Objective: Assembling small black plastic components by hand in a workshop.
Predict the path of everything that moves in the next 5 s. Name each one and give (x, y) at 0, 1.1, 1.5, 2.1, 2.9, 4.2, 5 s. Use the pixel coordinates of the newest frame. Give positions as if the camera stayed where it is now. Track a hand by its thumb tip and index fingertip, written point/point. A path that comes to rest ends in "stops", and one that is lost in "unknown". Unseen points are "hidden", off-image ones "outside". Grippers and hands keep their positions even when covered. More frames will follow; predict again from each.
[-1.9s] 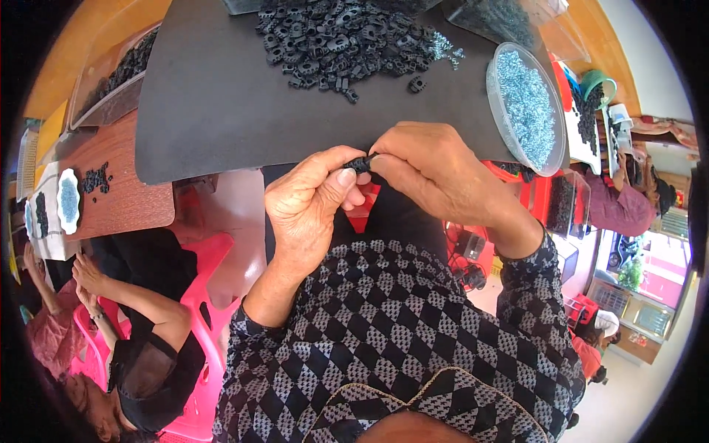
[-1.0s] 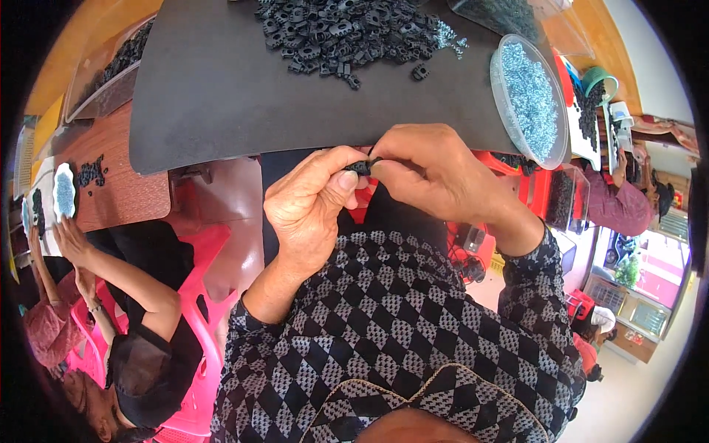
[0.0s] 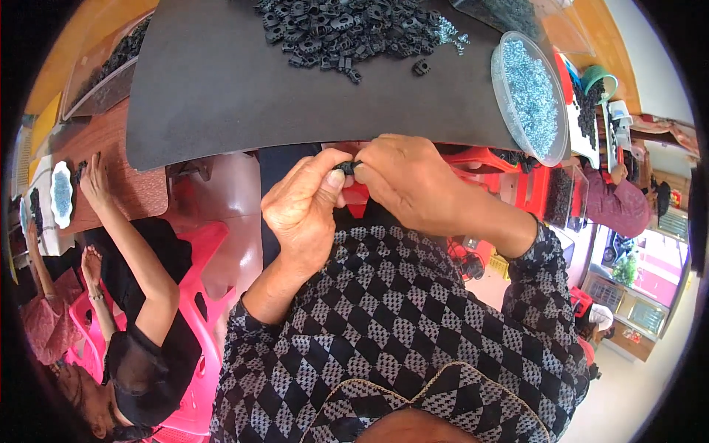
black plastic cord-lock housing: (343, 168) (336, 165) (337, 146) (361, 153) (361, 167) hidden hidden
small black plastic plunger: (354, 165) (349, 163) (347, 140) (365, 144) hidden hidden hidden
black plastic cord-lock housing: (421, 68) (421, 68) (421, 68) (421, 68) (421, 68) (421, 68) (415, 93)
left hand: (342, 169)/(344, 156) (336, 166)/(336, 153) (331, 149)/(335, 135) (354, 157)/(357, 146) (356, 169)/(352, 149) outside (365, 127)/(360, 96)
right hand: (364, 181)/(372, 176) (356, 179)/(366, 176) (357, 166)/(353, 131) (366, 167)/(379, 143) (364, 179)/(372, 159) (526, 6)/outside (413, 109)/(417, 87)

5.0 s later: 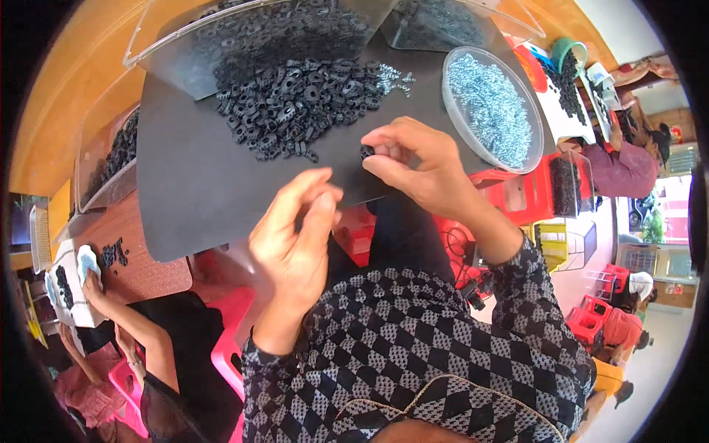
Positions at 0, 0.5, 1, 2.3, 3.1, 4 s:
black plastic cord-lock housing: (367, 152) (355, 178) (337, 182) (338, 187) (341, 190) (312, 198)
small metal spring: hidden hidden hidden hidden (351, 187) (318, 195)
left hand: (329, 195)/(320, 170) (364, 189)/(352, 164) (339, 192)/(326, 174) (345, 195)/(332, 181) (347, 195)/(340, 178) (320, 205)/(309, 189)
right hand: (374, 163)/(372, 142) (369, 178)/(364, 170) (411, 95)/(411, 88) (391, 104)/(392, 97) (365, 185)/(369, 186) (319, 160)/(336, 147)

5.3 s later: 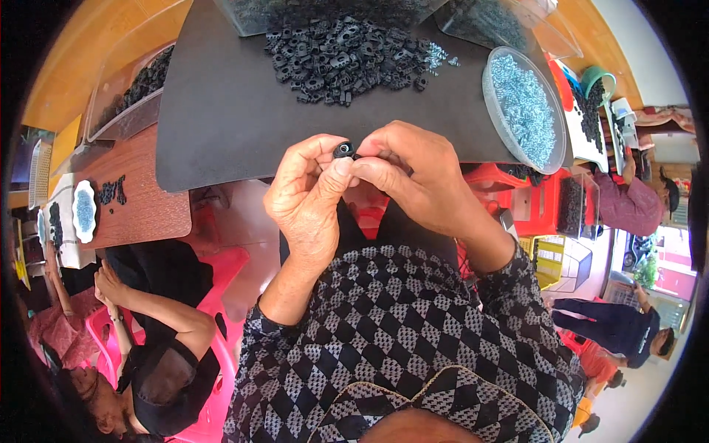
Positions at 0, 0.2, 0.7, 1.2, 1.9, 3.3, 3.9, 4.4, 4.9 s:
black plastic cord-lock housing: (343, 151) (345, 154) (350, 160) (358, 165) (360, 173) (360, 190) (354, 179) (373, 171) (370, 178)
small black plastic plunger: hidden hidden (380, 157) (371, 161) (371, 168) (372, 186) (365, 175) (376, 163) (372, 168)
left hand: (351, 161)/(337, 140) (349, 164)/(337, 143) (352, 166)/(347, 147) (357, 172)/(359, 154) (359, 178)/(364, 167) (359, 193)/(364, 180) (354, 182)/(355, 170) (361, 164)/(368, 165) (364, 180)/(371, 178)
right hand: (357, 167)/(375, 158) (358, 171)/(379, 162) (389, 156)/(394, 163) (383, 166)/(385, 163) (383, 171)/(386, 169) (380, 202)/(391, 195) (372, 197)/(378, 183) (370, 183)/(382, 162) (370, 189)/(384, 176)

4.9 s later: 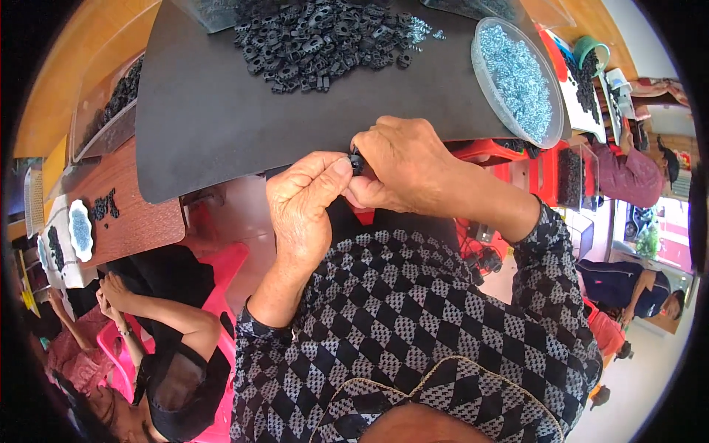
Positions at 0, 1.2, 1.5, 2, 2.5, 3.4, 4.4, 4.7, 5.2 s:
black plastic cord-lock housing: (403, 61) hidden hidden hidden hidden (354, 110) (336, 128) (340, 138) (337, 158)
small metal spring: hidden hidden hidden hidden hidden (369, 107) (351, 130) (351, 136) (336, 140)
left hand: (347, 167)/(355, 164) (396, 78)/(401, 65) (397, 77)/(395, 75) (384, 94)/(387, 90) (364, 103)/(369, 86) (347, 112)/(353, 97) (330, 126)/(331, 112) (333, 132)/(333, 121) (341, 163)/(341, 142)
right hand: (356, 176)/(370, 160) outside (445, 23)/(447, 14) (424, 45)/(425, 42) (413, 60)/(420, 62) (387, 108)/(386, 110) (372, 134)/(373, 139) (367, 137)/(370, 142) (354, 146)/(362, 154)

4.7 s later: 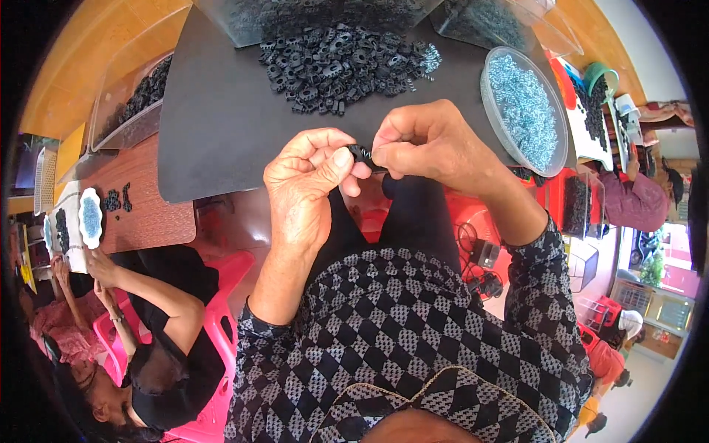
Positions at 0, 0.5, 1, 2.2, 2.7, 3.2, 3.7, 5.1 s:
black plastic cord-lock housing: (354, 153) (353, 172) (331, 162) (346, 144) (348, 151) (349, 156) (349, 167) (356, 178)
small metal spring: (364, 153) (350, 156) (336, 159) (349, 142) hidden hidden hidden hidden
small black plastic plunger: hidden hidden (345, 100) (360, 128) (356, 139) (357, 146) (363, 159) (367, 172)
left hand: (348, 148)/(349, 138) (353, 176)/(355, 158) (329, 169)/(327, 152) (343, 150)/(345, 134) (345, 155)/(347, 140) (353, 160)/(349, 141) (359, 170)/(354, 155) (356, 185)/(360, 165)
right hand: (379, 155)/(381, 160) (366, 162)/(373, 170) (347, 110)/(353, 95) (375, 127)/(368, 116) (368, 142)/(365, 129) (371, 149)/(369, 138) (379, 161)/(370, 147) (374, 171)/(386, 176)

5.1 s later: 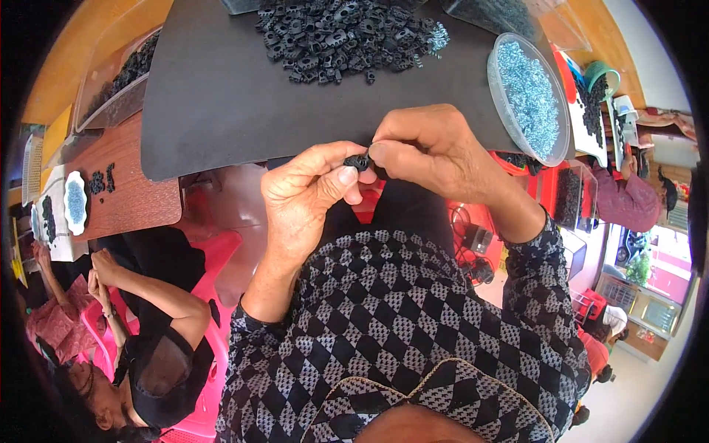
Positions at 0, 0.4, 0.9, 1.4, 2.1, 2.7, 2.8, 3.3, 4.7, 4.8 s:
black plastic cord-lock housing: (356, 163) (352, 164) (353, 171) (352, 171) (350, 173) (341, 149) (346, 146) (354, 149) (352, 170) (353, 170)
small black plastic plunger: (369, 156) (364, 159) (364, 165) (363, 165) (361, 166) (352, 144) (357, 141) (369, 136) (363, 167) (364, 167)
left hand: (356, 170)/(360, 148) (353, 172)/(358, 149) (356, 176)/(357, 156) (353, 177)/(352, 161) (352, 176)/(351, 160) (342, 154)/(346, 143) (344, 148)/(349, 139) (353, 155)/(355, 138) (356, 176)/(357, 160) (355, 177)/(357, 161)
right hand: (377, 156)/(388, 161) (374, 165)/(390, 161) (374, 174)/(390, 167) (375, 171)/(382, 168) (372, 184)/(379, 175) (357, 178)/(375, 162) (352, 175)/(374, 158) (374, 162)/(388, 152) (378, 182)/(391, 176) (379, 184)/(390, 177)

